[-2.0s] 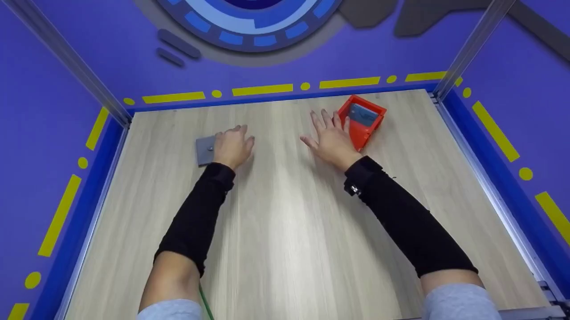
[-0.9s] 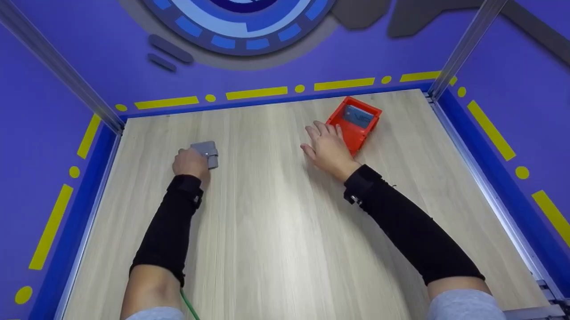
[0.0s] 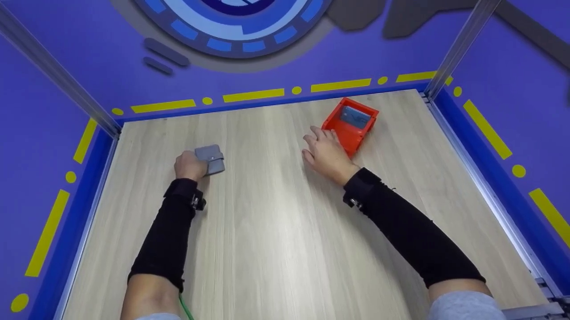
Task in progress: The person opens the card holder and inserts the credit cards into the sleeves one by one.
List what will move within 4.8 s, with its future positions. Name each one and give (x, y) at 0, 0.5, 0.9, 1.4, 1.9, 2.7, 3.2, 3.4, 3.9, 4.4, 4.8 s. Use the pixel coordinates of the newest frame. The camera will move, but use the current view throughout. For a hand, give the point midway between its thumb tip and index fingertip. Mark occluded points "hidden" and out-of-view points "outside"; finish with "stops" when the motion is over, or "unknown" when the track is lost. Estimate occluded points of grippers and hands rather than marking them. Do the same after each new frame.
grey card holder: (209, 160) (217, 155) (245, 148) (272, 149) (278, 144) (278, 145) (279, 146) (279, 148) (277, 149) stops
left hand: (204, 165) (213, 156) (240, 149) (267, 152) (275, 150) (277, 150) (277, 151) (277, 152) (275, 154) stops
right hand: (308, 148) (306, 150) (297, 156) (287, 158) (287, 153) (290, 151) (292, 152) (292, 154) (293, 153) stops

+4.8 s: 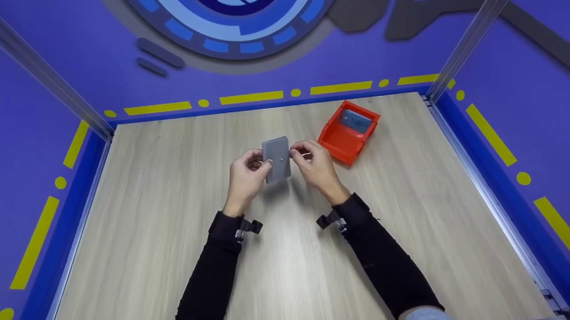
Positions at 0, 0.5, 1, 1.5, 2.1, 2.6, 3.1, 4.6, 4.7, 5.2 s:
grey card holder: (276, 159) (279, 161) (281, 162) (282, 165) (287, 166) (289, 169) (291, 169) (291, 186) stops
left hand: (272, 163) (274, 163) (274, 161) (277, 166) (280, 166) (273, 163) (272, 165) (271, 182) stops
right hand: (293, 155) (296, 152) (297, 156) (296, 158) (299, 161) (303, 159) (309, 155) (311, 173) stops

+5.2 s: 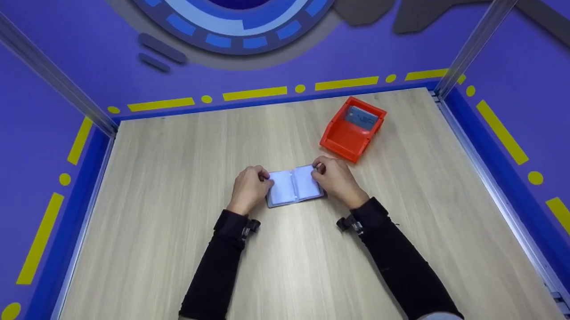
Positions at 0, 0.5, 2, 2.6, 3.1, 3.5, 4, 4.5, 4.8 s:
right hand: (317, 173) (315, 175) (313, 173) (312, 172) (300, 169) (286, 169) (278, 176) (285, 170) (301, 155)

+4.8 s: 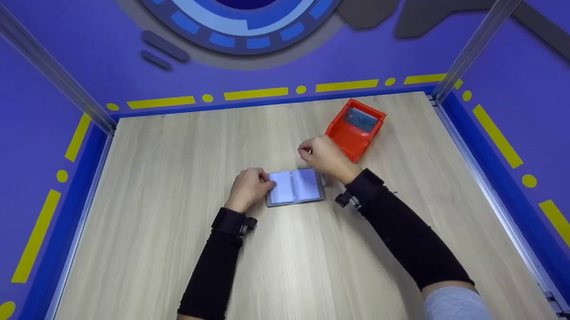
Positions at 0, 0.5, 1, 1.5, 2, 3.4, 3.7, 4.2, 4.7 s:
teal credit card: (361, 120) (361, 120) (361, 120) (357, 119) (356, 119) (357, 115) (357, 109) (343, 109) (317, 129)
right hand: (302, 156) (345, 122) (374, 117) (375, 117) (374, 116) (373, 116) (372, 114) (355, 116) (329, 135)

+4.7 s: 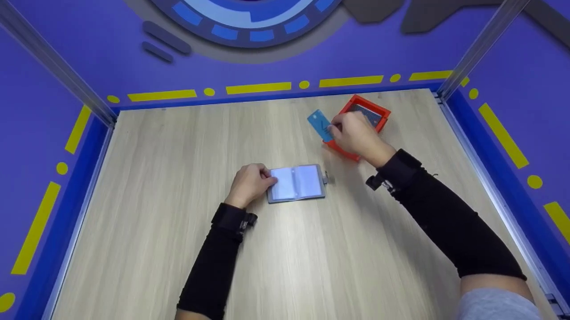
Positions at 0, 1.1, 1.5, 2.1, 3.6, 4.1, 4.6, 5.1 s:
teal credit card: (321, 125) (303, 174) (301, 177) (295, 179) (287, 182) stops
right hand: (333, 132) (314, 179) (315, 181) (310, 183) (306, 187) (304, 185) (301, 188) (298, 189)

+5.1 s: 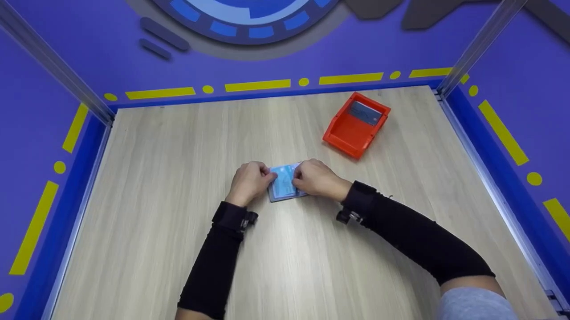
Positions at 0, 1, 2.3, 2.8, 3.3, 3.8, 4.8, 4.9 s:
right hand: (298, 187) (315, 170) (314, 167) (305, 167) (293, 164) (285, 169) (305, 148) (311, 142)

